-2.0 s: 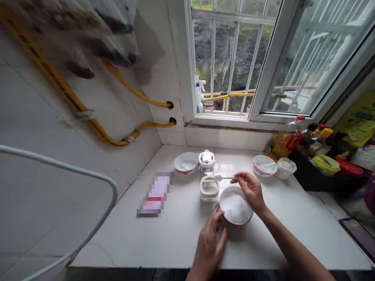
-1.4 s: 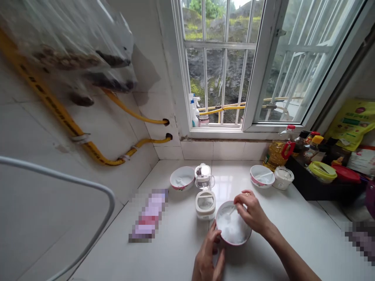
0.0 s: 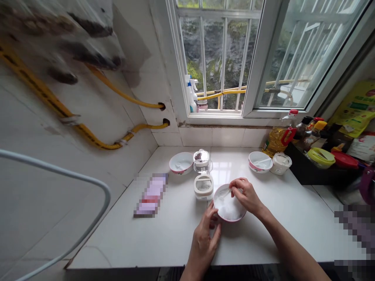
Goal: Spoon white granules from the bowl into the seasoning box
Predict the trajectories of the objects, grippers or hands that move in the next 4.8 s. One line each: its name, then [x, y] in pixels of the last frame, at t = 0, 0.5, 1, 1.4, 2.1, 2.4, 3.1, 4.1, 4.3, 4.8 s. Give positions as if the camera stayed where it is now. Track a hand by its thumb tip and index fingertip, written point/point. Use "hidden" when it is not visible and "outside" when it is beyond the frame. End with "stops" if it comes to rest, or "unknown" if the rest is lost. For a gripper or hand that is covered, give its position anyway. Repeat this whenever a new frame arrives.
small white plastic spoon: [226, 194] [230, 191] [231, 192] [228, 193] [210, 187] [229, 186] [227, 194] [230, 190] [226, 198] [229, 194]
right hand: [234, 188]/[231, 193] [238, 183]/[236, 185] [239, 183]/[236, 186] [235, 186]/[232, 189] [222, 186]/[216, 189] [238, 180]/[234, 182] [235, 186]/[232, 189] [238, 183]/[234, 187] [232, 191]/[229, 196] [236, 185]/[233, 188]

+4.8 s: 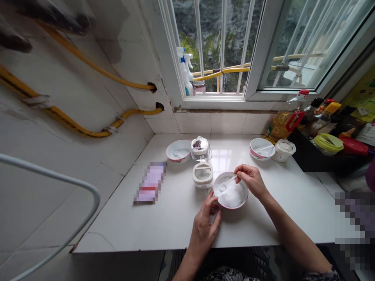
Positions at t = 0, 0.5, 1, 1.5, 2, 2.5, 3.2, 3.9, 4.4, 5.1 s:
small white plastic spoon: [229, 182] [216, 167] [231, 178] [227, 181] [227, 177] [213, 171] [225, 183] [227, 181] [227, 182] [210, 170]
right hand: [237, 173]/[234, 175] [228, 168]/[224, 167] [239, 171]/[234, 175] [236, 175]/[233, 179] [236, 169]/[234, 171] [228, 172]/[221, 173] [233, 177]/[230, 183] [236, 176]/[232, 180] [235, 175]/[232, 179] [223, 172]/[217, 173]

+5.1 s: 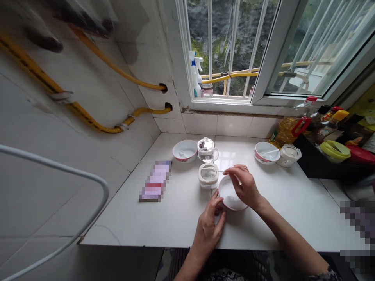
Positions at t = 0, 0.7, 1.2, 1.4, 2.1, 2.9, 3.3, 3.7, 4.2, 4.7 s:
small white plastic spoon: [217, 171] [240, 187] [235, 191] [236, 186] [235, 184] [236, 184] [231, 189] [235, 185] [221, 167] [237, 180]
right hand: [229, 174]/[224, 175] [249, 176]/[245, 179] [242, 181]/[239, 185] [244, 177]/[241, 180] [243, 174]/[241, 176] [245, 175]/[241, 179] [238, 182]/[234, 186] [244, 176]/[240, 179] [234, 168]/[231, 167] [246, 173]/[241, 175]

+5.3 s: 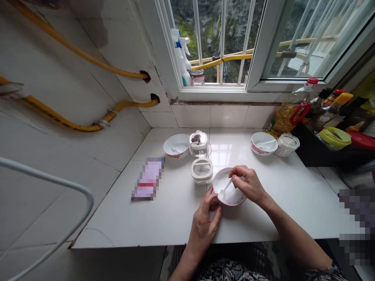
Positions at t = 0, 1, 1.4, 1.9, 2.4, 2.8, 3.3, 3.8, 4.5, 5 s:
small white plastic spoon: [227, 187] [210, 166] [226, 170] [226, 185] [231, 179] [215, 162] [230, 174] [227, 184] [227, 181] [224, 181]
right hand: [234, 177]/[230, 181] [223, 169]/[218, 169] [239, 164]/[236, 165] [234, 176]/[230, 180] [239, 168]/[237, 170] [229, 163]/[226, 162] [240, 166]/[235, 170] [235, 175]/[231, 178] [235, 172]/[232, 175] [233, 173]/[229, 178]

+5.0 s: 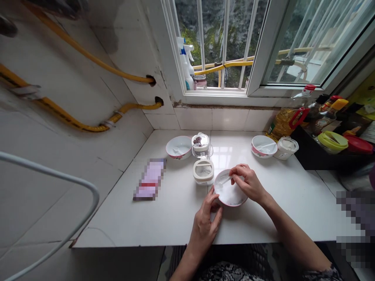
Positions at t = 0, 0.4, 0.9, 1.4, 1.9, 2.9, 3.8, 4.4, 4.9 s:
small white plastic spoon: [226, 182] [226, 183] [228, 174] [213, 168] [233, 183] [233, 179] [212, 168] [227, 184] [230, 180]
right hand: [234, 175]/[230, 180] [235, 176]/[232, 182] [239, 165]/[237, 167] [228, 170]/[221, 172] [239, 175]/[234, 180] [241, 171]/[237, 174] [225, 171]/[219, 173] [234, 177]/[230, 181] [239, 171]/[236, 173]

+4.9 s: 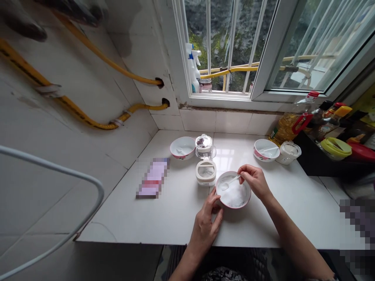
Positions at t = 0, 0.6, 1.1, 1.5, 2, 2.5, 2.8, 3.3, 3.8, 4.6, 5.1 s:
small white plastic spoon: [231, 182] [222, 168] [223, 170] [234, 180] [233, 181] [227, 172] [212, 173] [232, 180] [232, 179] [212, 173] [232, 178]
right hand: [241, 173]/[238, 176] [234, 165]/[232, 166] [236, 169]/[232, 170] [243, 173]/[238, 176] [242, 172]/[240, 175] [239, 166]/[237, 167] [225, 174]/[219, 177] [240, 175]/[236, 178] [241, 172]/[238, 175] [227, 175]/[218, 177] [241, 174]/[236, 177]

